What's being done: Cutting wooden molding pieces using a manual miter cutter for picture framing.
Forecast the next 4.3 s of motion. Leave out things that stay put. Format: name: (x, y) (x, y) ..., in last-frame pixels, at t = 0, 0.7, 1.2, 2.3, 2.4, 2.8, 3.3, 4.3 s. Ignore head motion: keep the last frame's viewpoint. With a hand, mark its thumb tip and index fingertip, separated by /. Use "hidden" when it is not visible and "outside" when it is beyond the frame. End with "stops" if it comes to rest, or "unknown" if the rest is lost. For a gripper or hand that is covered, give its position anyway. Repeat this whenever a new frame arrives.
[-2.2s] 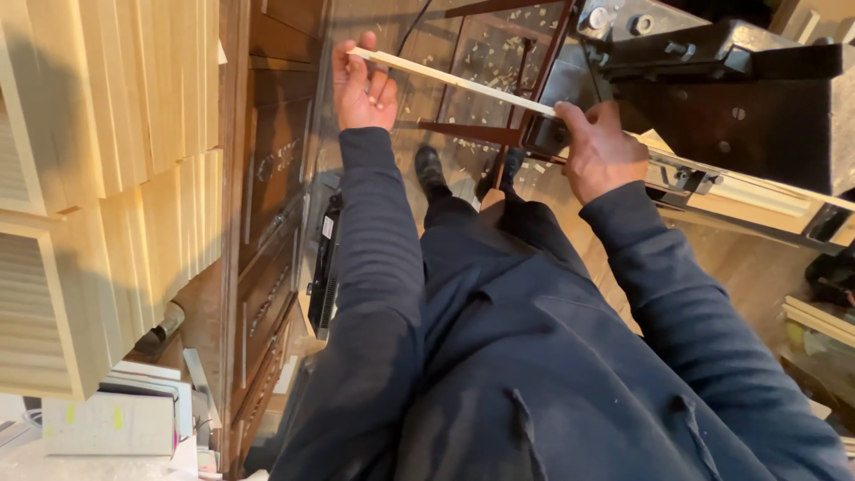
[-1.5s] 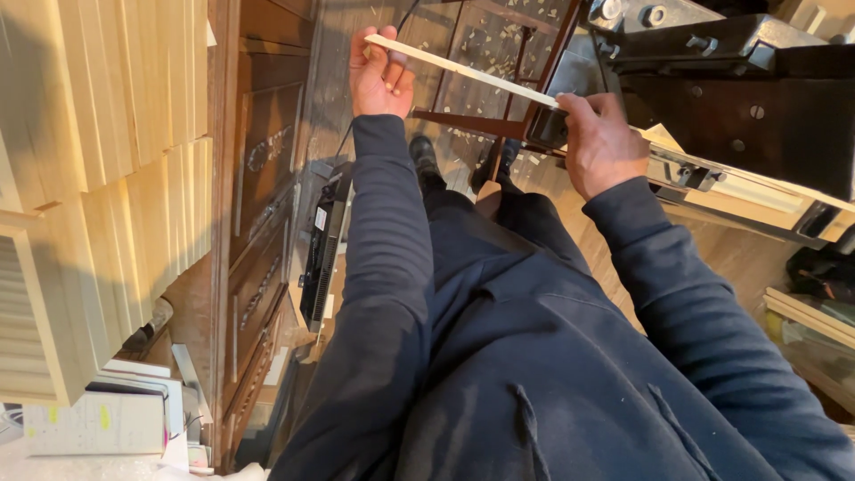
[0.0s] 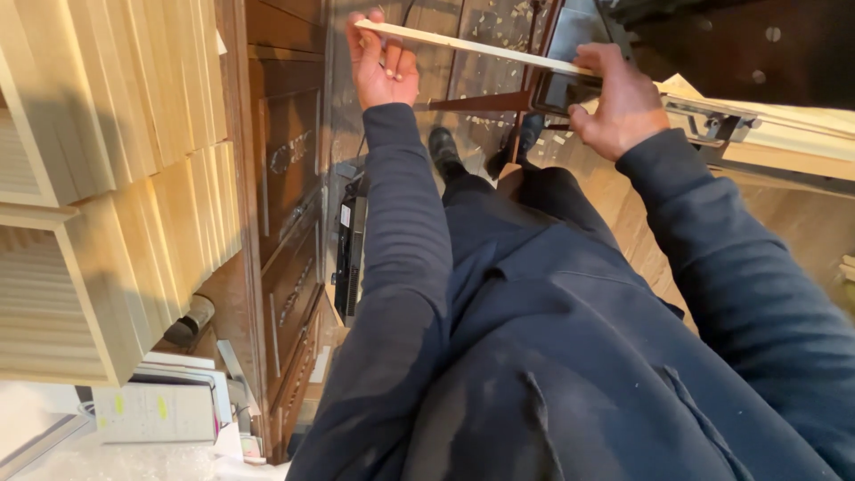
thin mitered wooden molding strip: (502, 52) (537, 41) (574, 38) (530, 28) (528, 24) (532, 22) stops
short wooden molding piece: (403, 32) (484, 207) (624, 37) (596, 36) (593, 35) (600, 35) stops
left hand: (362, 35)/(358, 19) (482, 189)/(488, 181) (617, 20)/(643, 8) (569, 36)/(572, 30) (571, 34)/(575, 28) (580, 32)/(579, 24) (582, 31)/(581, 24) (589, 27)/(584, 26)
right hand: (574, 108)/(589, 51) (612, 95)/(609, 52) (635, 84)/(628, 45) (614, 80)/(612, 26) (614, 80)/(626, 23) (614, 78)/(634, 24) (606, 81)/(616, 26) (608, 82)/(620, 26)

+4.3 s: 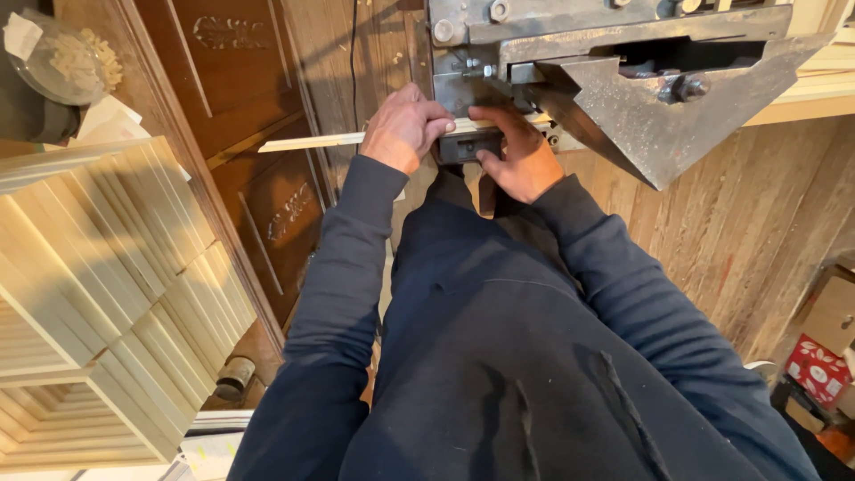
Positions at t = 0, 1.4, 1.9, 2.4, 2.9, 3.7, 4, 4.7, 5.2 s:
thin mitered wooden molding strip: (401, 132) (408, 136) (423, 140) (425, 144) (425, 139) (425, 139) (426, 141) (411, 129) (415, 128)
short wooden molding piece: (465, 124) hidden (345, 142) (353, 136) (358, 129) (357, 131) (379, 129) (441, 123) (497, 117)
left hand: (448, 122)/(447, 118) (488, 110)/(485, 100) (346, 153)/(335, 143) (328, 146)/(320, 134) (332, 141)/(322, 129) (330, 143)/(324, 134) (268, 168)/(258, 143) (478, 114)/(476, 109) (477, 121)/(478, 114)
right hand: (483, 159)/(477, 111) (485, 166)/(497, 119) (487, 172)/(483, 136) (479, 161)/(480, 148) (479, 156)/(476, 147) (482, 155)/(478, 144) (489, 150)/(485, 137) (498, 144)/(492, 120) (564, 182)/(570, 187)

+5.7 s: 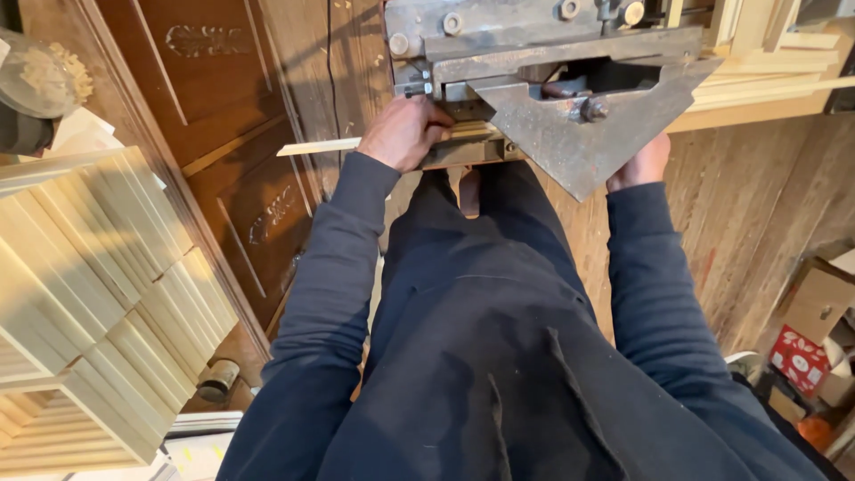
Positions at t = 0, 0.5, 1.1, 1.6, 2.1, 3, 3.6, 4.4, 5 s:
right hand: (642, 110)/(630, 104) (638, 104)/(632, 97) (628, 103)/(623, 98) (637, 99)/(622, 103) (644, 95)/(626, 106) (605, 161)/(601, 147) (579, 115)/(585, 97) (576, 124)/(578, 95) (578, 124)/(580, 106)

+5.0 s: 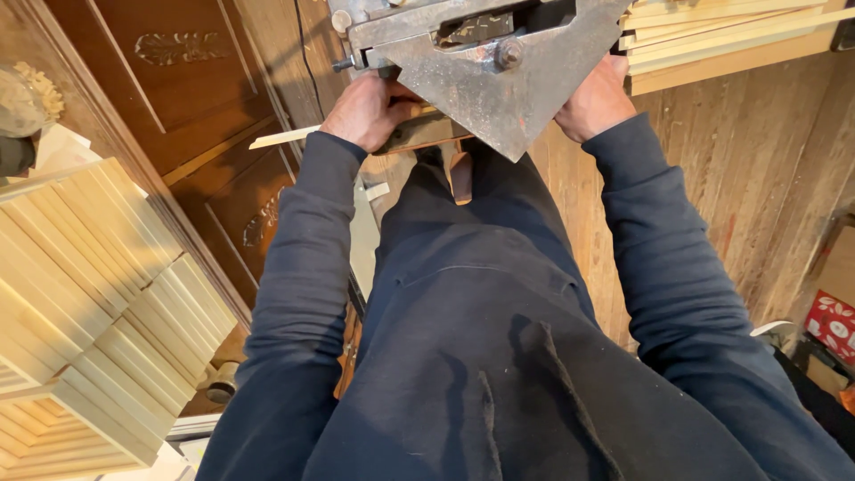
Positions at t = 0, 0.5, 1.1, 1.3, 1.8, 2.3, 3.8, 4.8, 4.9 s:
long wooden molding strip: (715, 43) (715, 44) (714, 44) (712, 43) (688, 44) hidden (618, 56) (615, 60) hidden
right hand: (545, 95)/(545, 76) (545, 94)/(544, 71) (546, 93)/(542, 70) (539, 95)/(535, 69) (523, 92)/(527, 62) (516, 95)/(524, 76) (534, 94)/(528, 69) stops

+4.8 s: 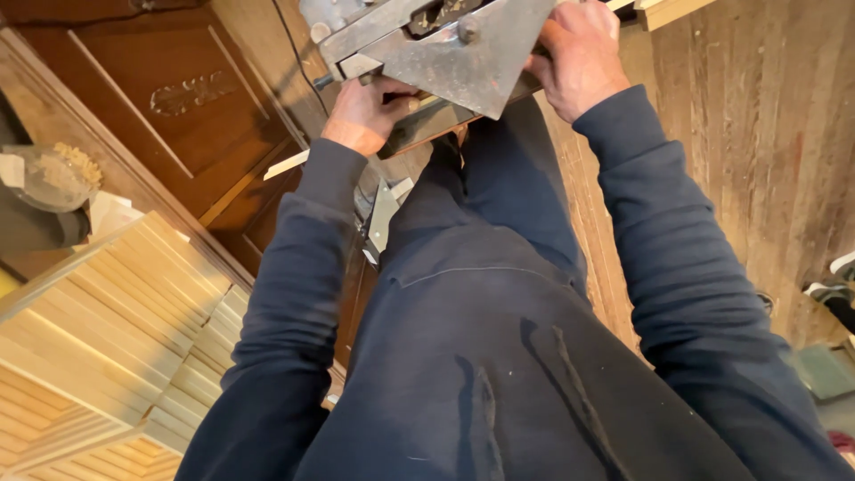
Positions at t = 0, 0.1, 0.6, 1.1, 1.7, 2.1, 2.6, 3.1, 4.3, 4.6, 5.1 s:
long wooden molding strip: (620, 4) hidden hidden hidden (609, 15) (611, 14) (613, 12) (614, 10) outside outside outside
left hand: (414, 104)/(412, 90) (414, 102)/(412, 88) (410, 100)/(414, 86) (412, 101)/(412, 87) (412, 105)/(408, 89) (409, 102)/(407, 87) (402, 102)/(402, 89) (400, 106)/(397, 92) (395, 116)/(399, 105) (400, 117)/(399, 107) (402, 114)/(400, 102)
right hand: (530, 62)/(527, 36) (529, 63)/(529, 38) (533, 60)/(539, 46) (534, 63)/(535, 44) (544, 64)/(531, 47) (541, 62)/(528, 44) (534, 59)/(521, 40) (521, 65)/(519, 45) (550, 51)/(556, 35) (556, 50)/(558, 32) (464, 131)/(484, 132)

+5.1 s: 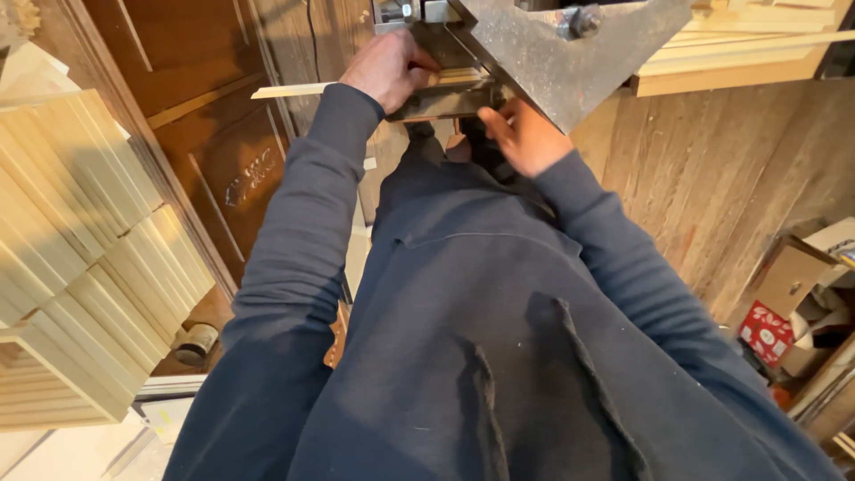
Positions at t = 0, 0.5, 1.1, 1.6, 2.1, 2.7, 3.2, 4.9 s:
left hand: (430, 80)/(431, 68) (428, 77)/(431, 64) (431, 80)/(429, 63) (429, 80)/(428, 65) (428, 78)/(428, 65) (402, 76)/(399, 65) (238, 126)/(227, 92) (156, 127)/(152, 119)
right hand: (488, 116)/(502, 125) (479, 89)/(481, 71) (493, 90)/(478, 68) (495, 95)/(476, 66) (473, 137)/(475, 125) (433, 131)/(436, 71) (420, 134)/(407, 93) (424, 142)/(422, 94)

